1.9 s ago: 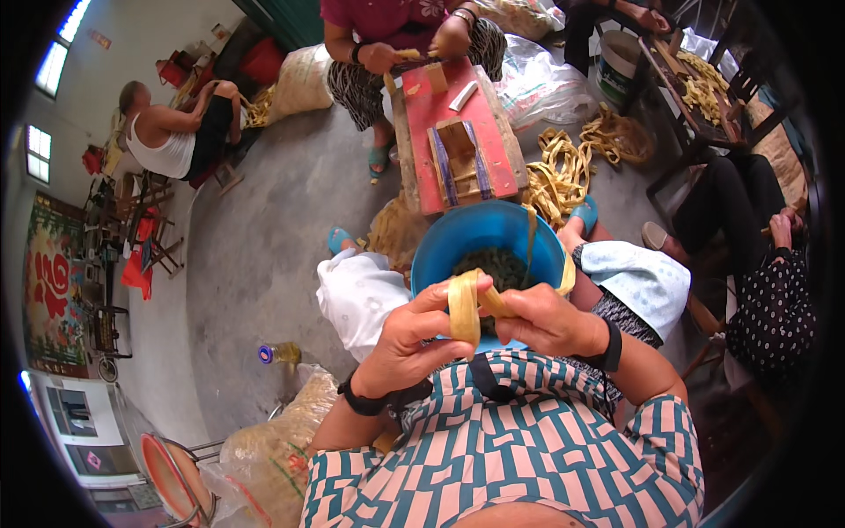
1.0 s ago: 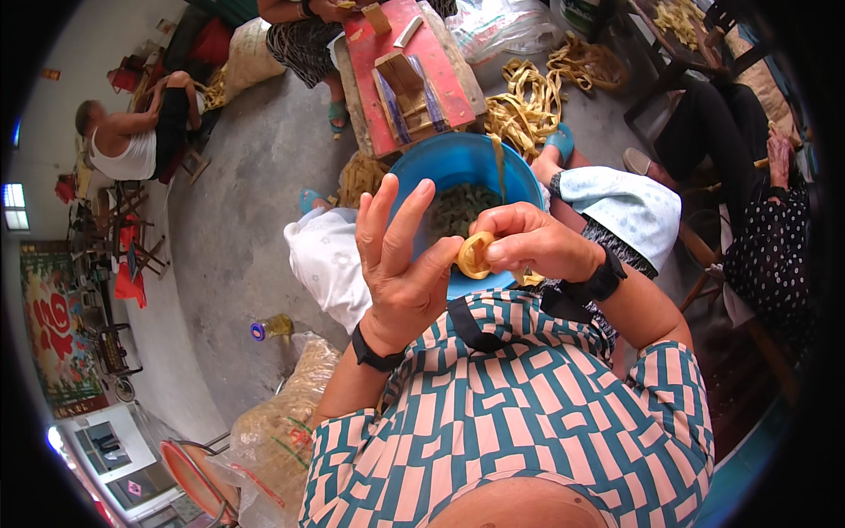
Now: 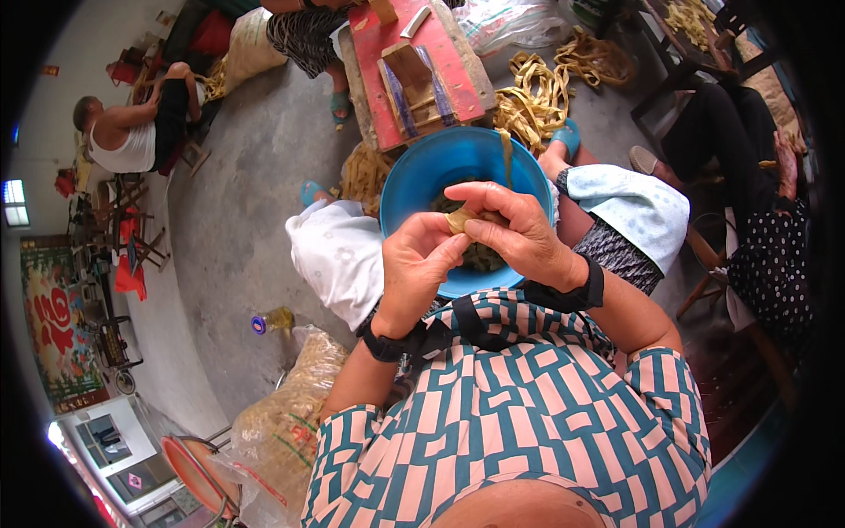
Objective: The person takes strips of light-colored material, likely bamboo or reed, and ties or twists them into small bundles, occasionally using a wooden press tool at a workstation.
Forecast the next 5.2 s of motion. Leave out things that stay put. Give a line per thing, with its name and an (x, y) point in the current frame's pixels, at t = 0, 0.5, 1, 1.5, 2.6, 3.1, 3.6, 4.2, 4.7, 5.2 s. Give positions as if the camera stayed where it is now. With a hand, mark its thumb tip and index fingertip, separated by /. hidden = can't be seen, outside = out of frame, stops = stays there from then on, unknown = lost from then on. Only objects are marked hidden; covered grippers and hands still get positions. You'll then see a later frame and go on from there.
long pale yellow strip: (461, 220) (433, 234) (453, 214) (468, 233) (417, 78) (465, 144) (480, 227) (450, 241) (476, 251) (476, 215)
left hand: (466, 235)/(456, 226) (403, 221)/(393, 215) (417, 210)/(433, 223) (426, 226)/(434, 256) (394, 95)/(393, 88) (408, 171)/(407, 157) (461, 254)/(470, 259) (457, 278)/(458, 267) (479, 275)/(478, 268) (458, 243)/(461, 242)
right hand: (465, 223)/(449, 197) (465, 259)/(471, 253) (493, 228)/(498, 223) (511, 242)/(523, 239) (452, 73)/(456, 71) (494, 139)/(481, 129) (496, 204)/(484, 180) (473, 265)/(469, 274) (486, 240)/(481, 265) (488, 222)/(484, 224)

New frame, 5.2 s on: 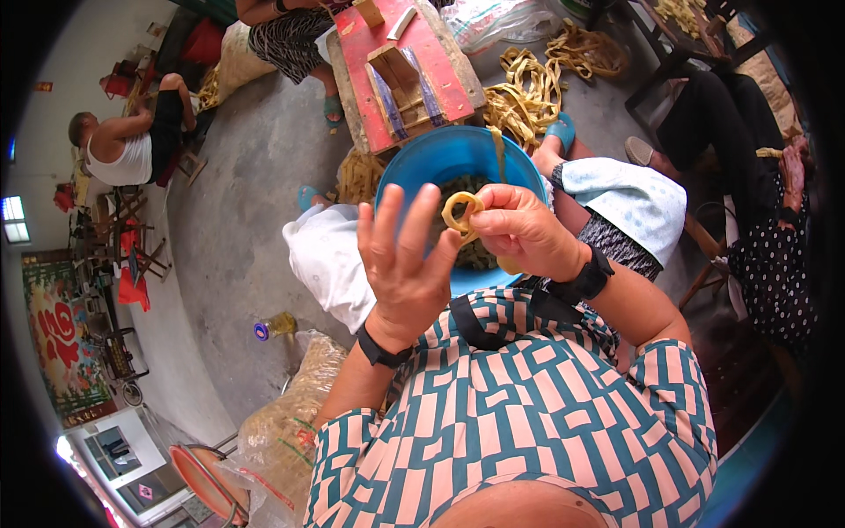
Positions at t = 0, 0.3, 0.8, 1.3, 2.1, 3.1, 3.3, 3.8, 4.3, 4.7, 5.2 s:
long pale yellow strip: (462, 213) (459, 224) (471, 227) (475, 236) (462, 250) (436, 238) (437, 234) (472, 271) (418, 114) (438, 95) (472, 143)
small yellow knotted piece: hidden hidden hidden hidden hidden hidden hidden hidden hidden (385, 108) (404, 198)
left hand: (446, 240)/(449, 239) (436, 225)/(441, 216) (449, 237)/(444, 220) (460, 238)/(455, 231) (422, 238)/(431, 260) (417, 244)/(416, 231) (416, 241)/(413, 231) (457, 281)/(453, 269) (389, 129)/(386, 128) (379, 119)/(378, 117) (399, 195)/(407, 180)
right hand: (474, 218)/(471, 220) (467, 221)/(464, 224) (464, 228)/(468, 217) (472, 218)/(461, 211) (489, 242)/(491, 235) (465, 266)/(464, 258) (466, 258)/(470, 254) (490, 271)/(494, 265) (465, 111)/(465, 109) (468, 91)/(469, 90) (490, 150)/(496, 148)

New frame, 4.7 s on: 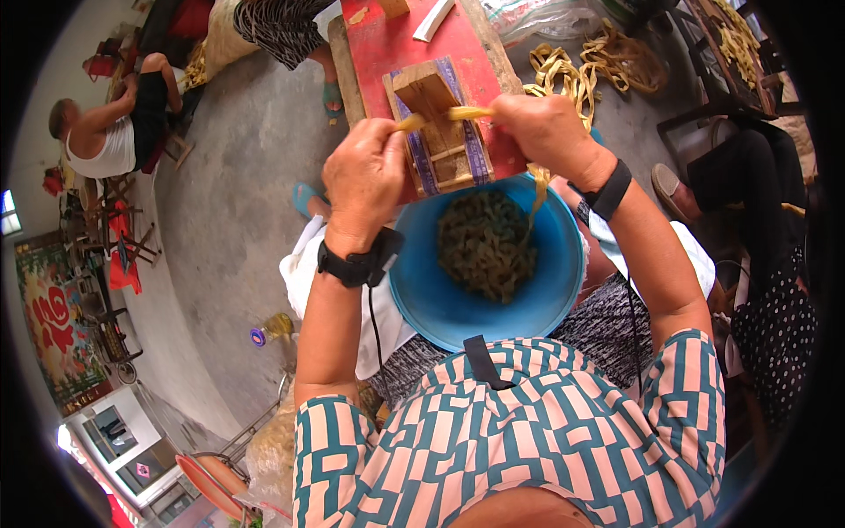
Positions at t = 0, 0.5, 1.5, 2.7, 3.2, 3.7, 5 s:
long pale yellow strip: (471, 114) (510, 180) (480, 300) (499, 284) (492, 294) (492, 297) (509, 290)
small yellow knotted piece: (407, 125) (427, 236) hidden hidden hidden hidden hidden
left hand: (400, 140)/(398, 135) (423, 237)/(429, 213) (462, 297)/(465, 283) (468, 296)/(466, 315) (472, 289)/(481, 268) (476, 288)/(491, 289) (498, 319)/(502, 312)
right hand: (507, 113)/(510, 112) (530, 191)/(536, 189) (479, 311)/(473, 286) (496, 302)/(493, 282) (501, 290)/(498, 279) (509, 278)/(491, 258) (509, 305)/(498, 313)

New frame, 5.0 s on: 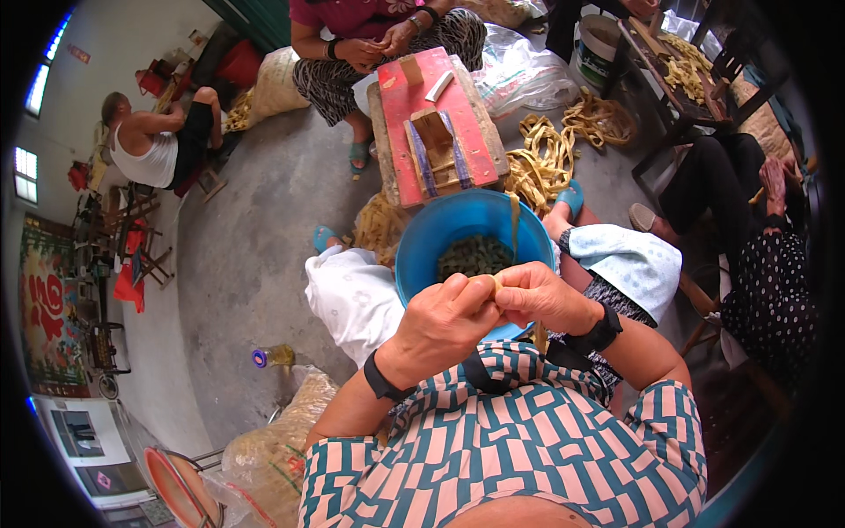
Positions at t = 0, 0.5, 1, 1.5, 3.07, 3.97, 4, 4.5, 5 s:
long pale yellow strip: (495, 284) (501, 295) (491, 277) (475, 287) (478, 279) (497, 194) (498, 195) (484, 275) (483, 316)
left hand: (487, 313)/(489, 304) (473, 288)/(478, 283) (483, 303)/(479, 295) (448, 284)/(451, 298) (453, 287)/(456, 277) (378, 186)/(403, 184) (379, 188)/(402, 184) (445, 263)/(465, 261) (475, 330)/(481, 332)
right hand: (494, 293)/(487, 307) (508, 286)/(495, 286) (496, 278)/(487, 256) (501, 276)/(488, 256) (506, 279)/(508, 271) (517, 189)/(520, 188) (517, 191)/(520, 190) (506, 263)/(484, 249) (502, 296)/(487, 282)

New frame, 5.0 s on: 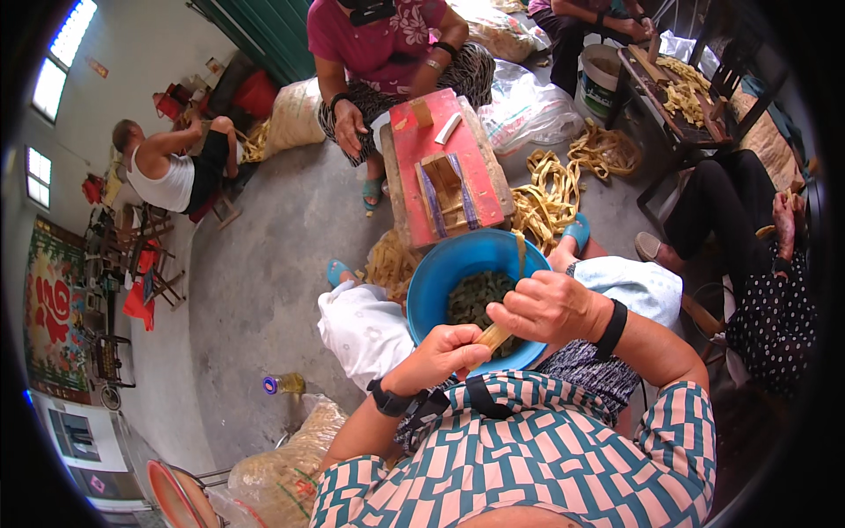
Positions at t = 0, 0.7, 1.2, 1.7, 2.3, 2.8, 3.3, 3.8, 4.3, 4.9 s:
long pale yellow strip: (492, 338) (484, 315) (502, 285) (497, 294) (491, 295) (470, 298) (476, 295) (480, 303) (504, 349) (529, 283)
left hand: (485, 351)/(491, 353) (490, 344)/(491, 332) (486, 317)/(493, 309) (473, 309)/(476, 291) (480, 306)/(472, 296) (440, 289)/(440, 293) (416, 282)/(441, 285) (429, 286)/(437, 294) (482, 349)/(485, 341) (480, 323)/(486, 312)
right hand: (509, 320)/(495, 308) (497, 326)/(496, 342) (503, 296)/(498, 304) (494, 297)/(488, 283) (499, 295)/(482, 269) (503, 302)/(489, 284) (510, 303)/(506, 296) (519, 310)/(512, 303) (528, 347)/(530, 346) (531, 289)/(515, 286)

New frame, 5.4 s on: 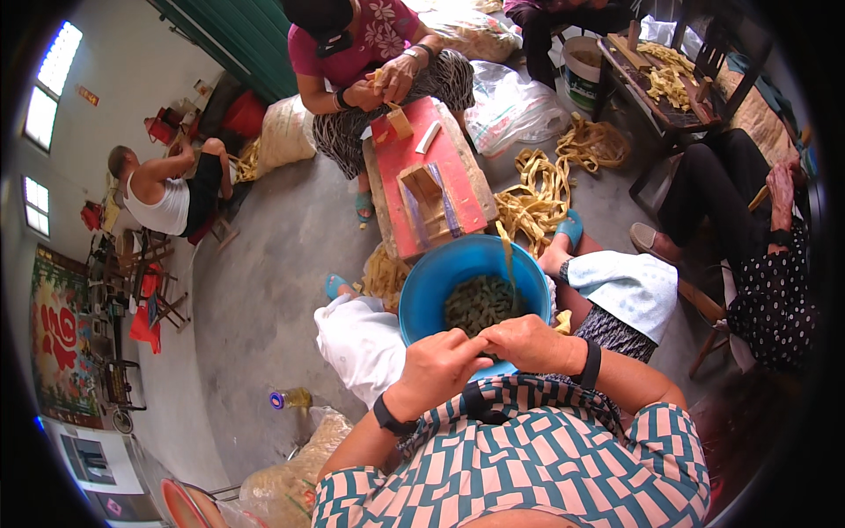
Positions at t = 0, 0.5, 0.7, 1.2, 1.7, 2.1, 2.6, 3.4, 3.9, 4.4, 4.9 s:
long pale yellow strip: (486, 351) (490, 354) (473, 363) (476, 339) (478, 335) (481, 343) (482, 328) (468, 323) (465, 288) (458, 303) (462, 325)
left hand: (477, 353)/(483, 336) (456, 385)/(462, 391) (450, 401)/(460, 398) (473, 364)/(477, 355) (479, 367)/(483, 362) (461, 343)/(463, 348) (461, 336)/(465, 321) (439, 319)/(441, 329) (388, 293)/(401, 290) (435, 299)/(442, 314) (450, 333)/(446, 303)
right hand: (487, 351)/(482, 339) (515, 325)/(507, 314) (497, 331)/(487, 323) (488, 353)/(482, 366) (487, 346)/(481, 354) (488, 346)/(481, 342) (476, 338)/(468, 319) (494, 320)/(479, 291) (497, 294)/(497, 290) (493, 310)/(491, 305) (498, 328)/(498, 326)

